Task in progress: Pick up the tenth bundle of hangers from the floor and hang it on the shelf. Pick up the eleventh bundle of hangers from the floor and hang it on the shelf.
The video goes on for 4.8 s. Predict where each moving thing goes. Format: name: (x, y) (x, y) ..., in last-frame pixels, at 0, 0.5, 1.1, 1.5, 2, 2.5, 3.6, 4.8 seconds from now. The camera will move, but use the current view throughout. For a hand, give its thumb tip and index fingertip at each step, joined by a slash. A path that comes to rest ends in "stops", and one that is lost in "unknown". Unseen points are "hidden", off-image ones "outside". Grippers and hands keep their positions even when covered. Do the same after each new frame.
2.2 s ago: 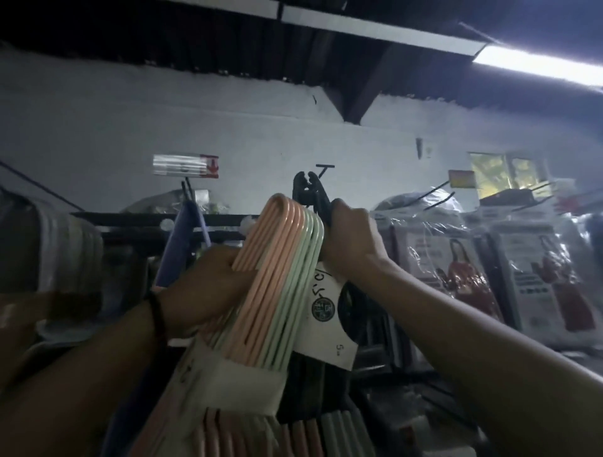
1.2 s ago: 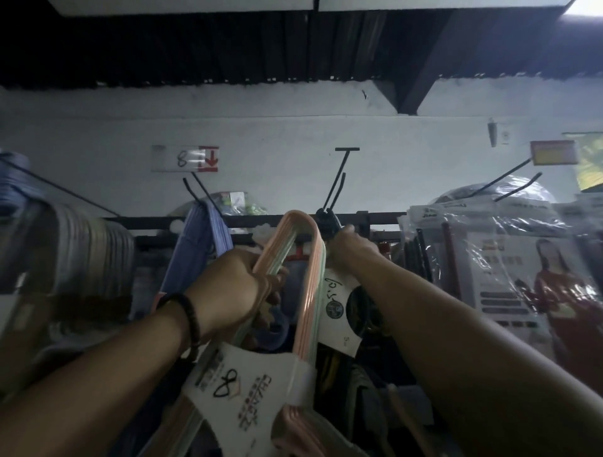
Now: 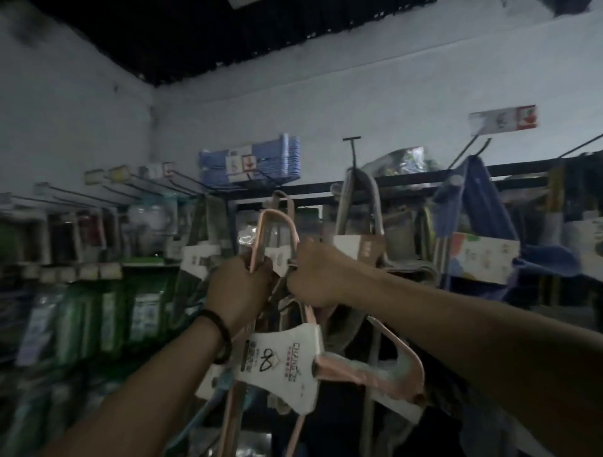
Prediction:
pink and green hanger bundle: (278, 360) (239, 288) (271, 257) (287, 259) (285, 267) (283, 260) hidden hidden
left hand: (273, 255)/(273, 279) (220, 272)/(208, 227) (223, 263)/(223, 223) (230, 260)/(245, 226) (251, 274)/(261, 238) (226, 267)/(225, 239) unknown
right hand: (292, 276)/(303, 274) (244, 227)/(249, 232) (244, 196)/(250, 184) (266, 205)/(275, 197) (277, 234)/(282, 223) (236, 224)/(247, 217) outside outside

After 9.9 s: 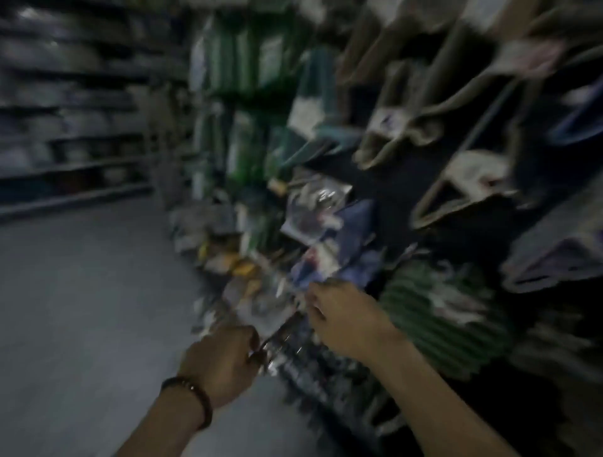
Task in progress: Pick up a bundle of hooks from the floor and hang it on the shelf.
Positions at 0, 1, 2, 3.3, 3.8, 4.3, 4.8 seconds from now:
metal clip hanger bundle: hidden (64, 432) outside (142, 264) (176, 216) (203, 195) (232, 186)
metal clip hanger bundle: hidden (72, 453) outside (132, 283) (167, 247) (189, 210) hidden
left hand: (269, 349)/(255, 353) outside outside (138, 259)/(142, 264) (181, 216)/(186, 224) (209, 199)/(215, 200) (234, 196)/(238, 205)
right hand: (312, 304)/(314, 305) (121, 446)/(127, 447) outside (170, 265)/(161, 277) (192, 227)/(195, 225) (220, 218)/(227, 212) (243, 195)/(246, 197)

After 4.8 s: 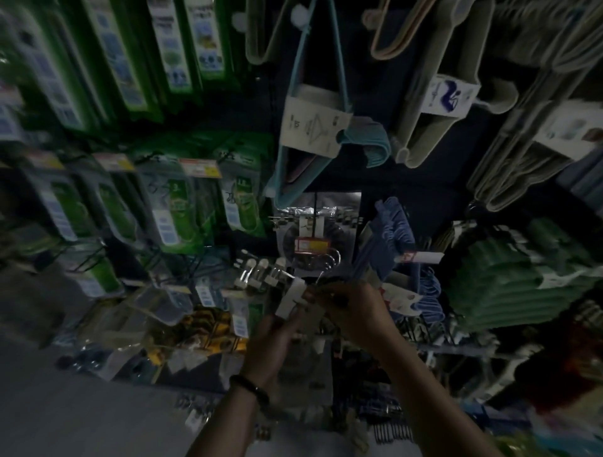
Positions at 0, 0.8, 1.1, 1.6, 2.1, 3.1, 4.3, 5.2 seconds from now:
metal clip hanger bundle: (297, 297) (334, 281) (325, 255) (321, 244) (315, 223) (318, 221) (318, 221) hidden
metal clip hanger bundle: hidden hidden hidden hidden hidden (264, 325) (307, 261) (311, 232)
red and yellow price tag: (312, 246) (312, 245) (316, 233) (313, 231) (313, 232) (312, 247) (315, 233) (309, 242)
left hand: (301, 306)/(305, 313) (299, 239)/(295, 238) (298, 222)/(301, 231) (282, 235)/(300, 227) (276, 240)/(300, 227) (269, 279)/(273, 286) (302, 224)/(304, 221) (304, 231)/(305, 227)
right hand: (315, 296)/(313, 293) (347, 287)/(336, 275) (344, 264)/(328, 259) (330, 248)/(324, 237) (325, 230)/(320, 224) (290, 314)/(293, 289) (338, 259)/(329, 255) (333, 231)/(332, 224)

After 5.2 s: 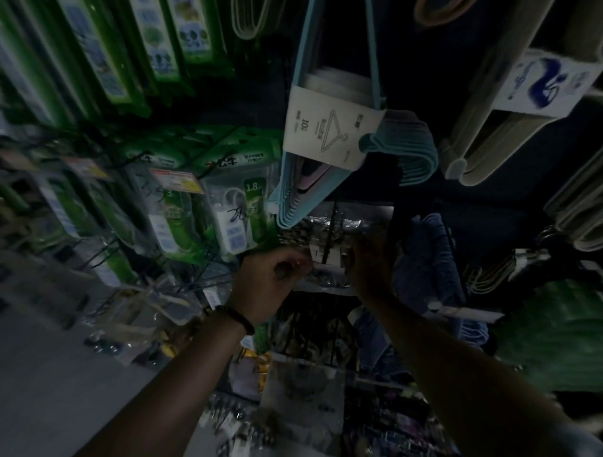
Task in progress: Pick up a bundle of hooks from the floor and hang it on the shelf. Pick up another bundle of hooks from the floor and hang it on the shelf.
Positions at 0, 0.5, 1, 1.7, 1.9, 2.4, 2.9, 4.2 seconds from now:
metal clip hanger bundle: hidden hidden (158, 416) (219, 424) (216, 426) (204, 435) (198, 439) (161, 416)
metal clip hanger bundle: hidden hidden (219, 448) (219, 448) (219, 448) (219, 448) outside outside
red and yellow price tag: (322, 267) (322, 281) stops
left hand: (308, 267)/(311, 261) (249, 387)/(249, 392) outside outside outside outside/(198, 449) outside outside
right hand: (353, 254)/(353, 244) (295, 366)/(298, 365) outside (231, 434)/(239, 424) (238, 436)/(239, 428) (231, 447)/(233, 449) (226, 450)/outside (193, 422)/(197, 420)

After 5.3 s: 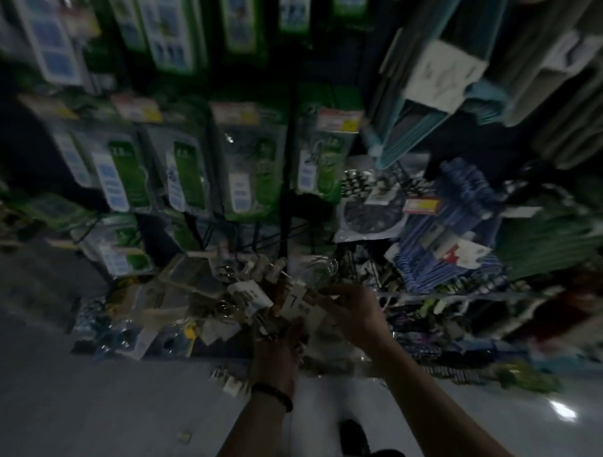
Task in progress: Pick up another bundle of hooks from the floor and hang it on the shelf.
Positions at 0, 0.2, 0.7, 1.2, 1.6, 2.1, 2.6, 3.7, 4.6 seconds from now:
metal clip hanger bundle: (300, 302) (331, 289) (425, 260) (418, 244) (401, 222) (398, 195) (383, 191) stops
metal clip hanger bundle: (252, 298) (276, 278) (337, 201) (362, 183) (355, 171) (361, 167) (362, 171) (367, 273) (423, 255)
red and yellow price tag: (421, 205) (421, 205) (421, 205) (431, 204) (425, 193) (433, 191) (435, 194) (429, 202) (438, 201)
left hand: (296, 321)/(285, 313) (321, 305)/(316, 303) (373, 225)/(387, 224) (407, 198)/(419, 195) (402, 187)/(411, 192) (405, 185)/(423, 189) (404, 193)/(417, 194) (361, 268)/(361, 281) (419, 200)/(418, 206)
right hand: (314, 294)/(317, 293) (350, 286)/(349, 284) (434, 253)/(435, 255) (433, 245)/(427, 238) (425, 223)/(420, 219) (421, 206)/(418, 205) (399, 194)/(399, 193) (375, 252)/(372, 238) (435, 244)/(431, 237)

